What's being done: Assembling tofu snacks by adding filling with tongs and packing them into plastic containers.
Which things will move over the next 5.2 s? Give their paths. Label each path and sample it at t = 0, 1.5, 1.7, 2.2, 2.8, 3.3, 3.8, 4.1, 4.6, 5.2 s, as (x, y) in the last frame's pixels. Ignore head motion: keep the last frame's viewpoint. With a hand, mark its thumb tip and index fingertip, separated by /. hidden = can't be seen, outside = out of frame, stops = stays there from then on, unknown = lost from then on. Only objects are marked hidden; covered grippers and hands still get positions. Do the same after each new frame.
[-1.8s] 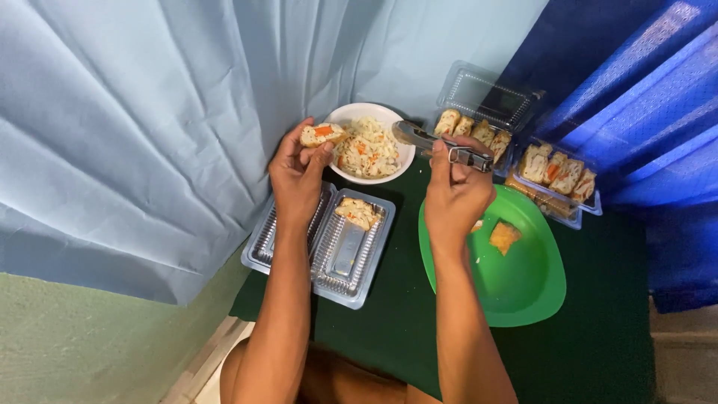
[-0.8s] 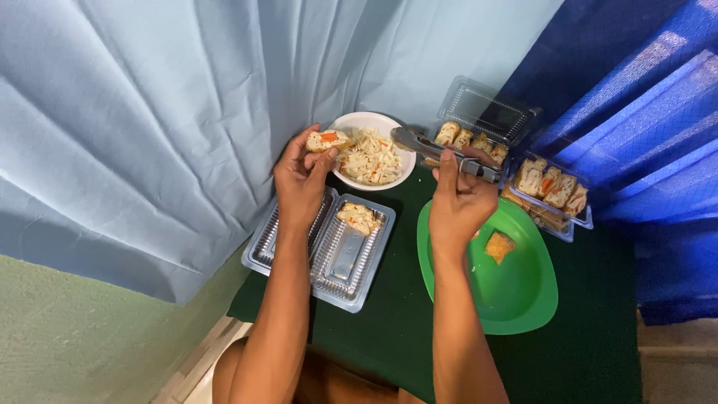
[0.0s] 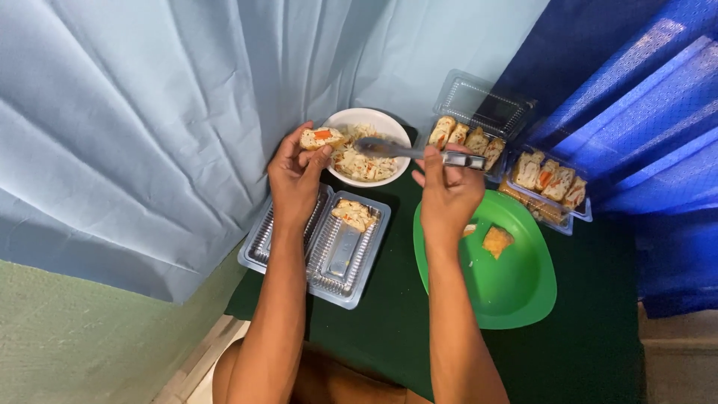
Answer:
metal tongs: (420, 154) (443, 152) (431, 145) (416, 150) (433, 157) (420, 156) (444, 146) (418, 137) stops
stuffed fried tofu piece: (322, 138) (320, 137) (330, 144) (335, 150) (331, 145) (331, 146) (331, 149) (336, 151) stops
left hand: (328, 150)/(308, 126) (328, 149)/(304, 122) (335, 155)/(315, 124) (340, 163)/(321, 127) (332, 157)/(314, 125) (336, 157)/(317, 126) (335, 160)/(318, 126) (339, 164)/(324, 130) stops
right hand: (431, 150)/(445, 149) (447, 149)/(467, 150) (459, 145)/(463, 153) (445, 148)/(458, 144) (436, 150)/(456, 146) (412, 149)/(432, 145) (462, 145)/(478, 141) (435, 130)/(456, 123) (443, 135)/(460, 126) (432, 139)/(452, 125)

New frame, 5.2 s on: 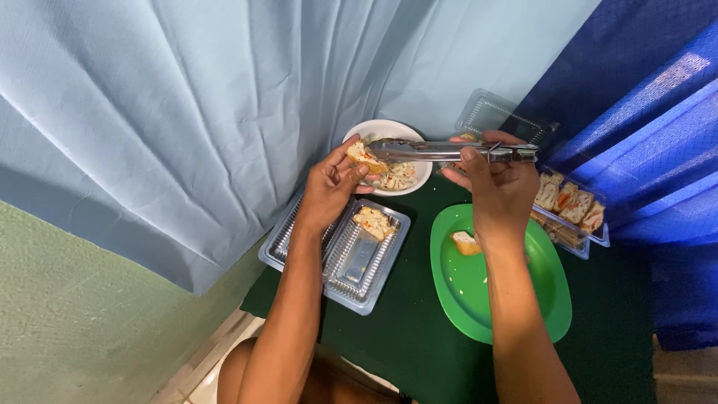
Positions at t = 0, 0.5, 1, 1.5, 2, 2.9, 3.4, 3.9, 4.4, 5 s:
metal tongs: (451, 151) (448, 149) (434, 157) (460, 145) (451, 149) (450, 154) (454, 150) (478, 147) (449, 147) (461, 125)
left hand: (365, 168)/(358, 135) (367, 169)/(357, 136) (370, 172)/(364, 141) (371, 170)/(366, 142) (371, 171)/(364, 142) (375, 177)/(370, 147) (377, 174)/(371, 144) (360, 160)/(347, 133) stops
right hand: (468, 150)/(487, 138) (484, 146)/(483, 151) (463, 145)/(461, 158) (492, 141)/(495, 143) (481, 144)/(496, 138) (475, 140)/(479, 148) (488, 140)/(486, 152) (493, 136)/(512, 134) (435, 148)/(455, 137) (490, 111)/(505, 104)

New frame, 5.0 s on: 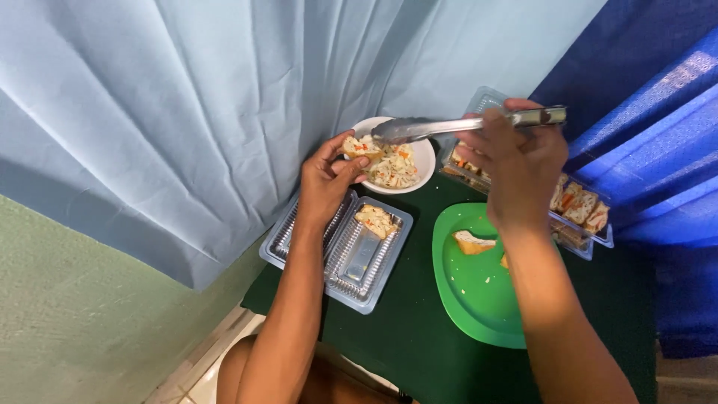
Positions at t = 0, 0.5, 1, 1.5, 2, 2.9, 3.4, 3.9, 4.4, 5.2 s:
metal tongs: (467, 125) (435, 133) (439, 135) (437, 131) (440, 130) (430, 151) (444, 144) (435, 153) (426, 156) (450, 146)
left hand: (367, 162)/(352, 132) (366, 160)/(350, 131) (363, 163)/(350, 133) (366, 165)/(358, 136) (366, 162)/(355, 132) (368, 168)/(358, 135) (372, 168)/(362, 133) stops
right hand: (497, 110)/(512, 104) (453, 122)/(471, 115) (462, 122)/(475, 117) (450, 118)/(467, 112) (445, 124)/(468, 107) (457, 136)/(451, 151) (475, 134)/(466, 148) (465, 141)/(462, 152) (454, 146)/(448, 158) (487, 137)/(482, 150)

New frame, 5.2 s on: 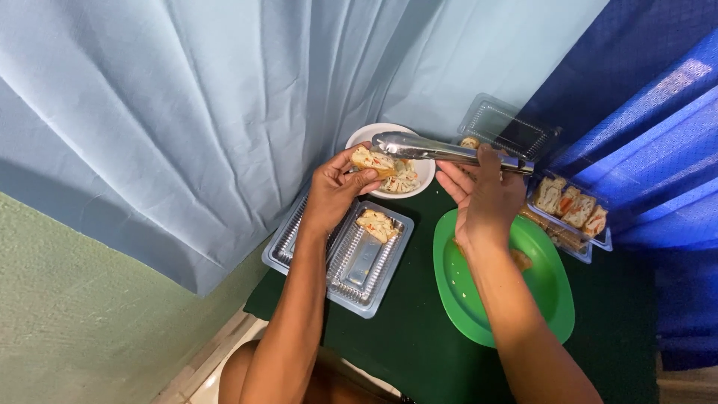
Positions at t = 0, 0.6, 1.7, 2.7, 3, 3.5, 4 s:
metal tongs: (451, 154) (445, 166) (438, 198) (459, 132) (427, 142) (454, 125) (449, 123)
stuffed fried tofu piece: (372, 163) (377, 158) (390, 211) (362, 159) (368, 138) (364, 144) (362, 146)
left hand: (376, 174)/(368, 145) (380, 169)/(368, 138) (394, 224)/(384, 200) (368, 170)/(354, 138) (374, 149)/(362, 122) (375, 152)/(359, 127) (372, 153)/(354, 129)
right hand: (487, 145)/(482, 158) (444, 170)/(466, 162) (446, 215)/(460, 197) (458, 119)/(480, 118) (437, 128)/(438, 136) (451, 112)/(471, 110) (438, 116)/(452, 120)

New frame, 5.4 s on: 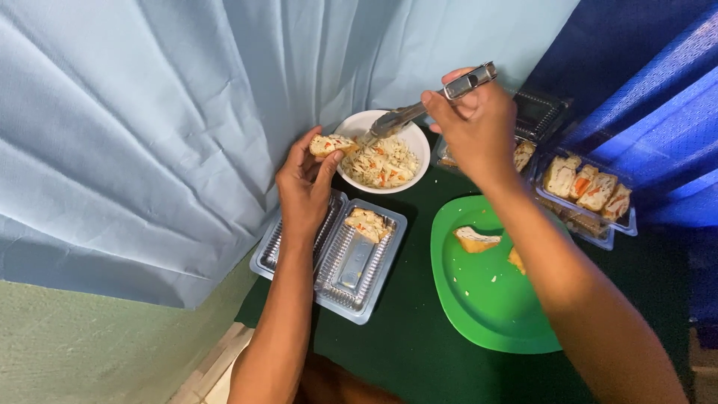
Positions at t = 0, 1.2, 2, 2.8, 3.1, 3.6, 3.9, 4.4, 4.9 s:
metal tongs: (432, 102) (429, 94) (425, 124) (461, 117) (458, 140) (453, 139) (469, 118) (444, 139) (447, 135)
stuffed fried tofu piece: (333, 146) (337, 153) stops
left hand: (339, 159)/(322, 131) (340, 167)/(325, 134) (348, 171)/(330, 135) stops
right hand: (428, 101)/(445, 84) (426, 97)/(444, 70) (443, 106)/(449, 114) (476, 99)/(487, 100) (452, 137)/(475, 125) (449, 139)/(466, 123) (471, 111)/(490, 99) (441, 134)/(460, 130) (444, 126)/(462, 129)

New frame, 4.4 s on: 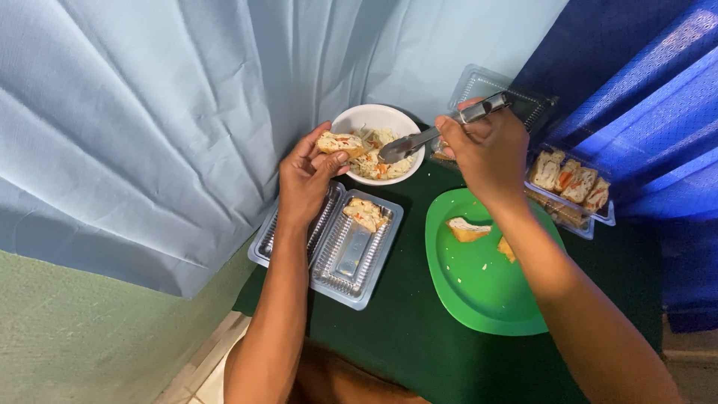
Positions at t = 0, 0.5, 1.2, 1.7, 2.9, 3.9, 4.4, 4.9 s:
metal tongs: (442, 129) (446, 125) (451, 115) (431, 101) (419, 128) (406, 141) (423, 144) (449, 134)
left hand: (345, 157)/(326, 124) (346, 156)/(327, 124) (345, 156)/(327, 124) (345, 163)/(334, 128) (350, 166)/(335, 133) stops
right hand: (440, 124)/(458, 121) (443, 116)/(460, 120) (445, 108)/(466, 105) (439, 98)/(451, 79) (433, 113)/(438, 121) (428, 126)/(423, 140) (445, 128)/(444, 141) (464, 133)/(488, 125)

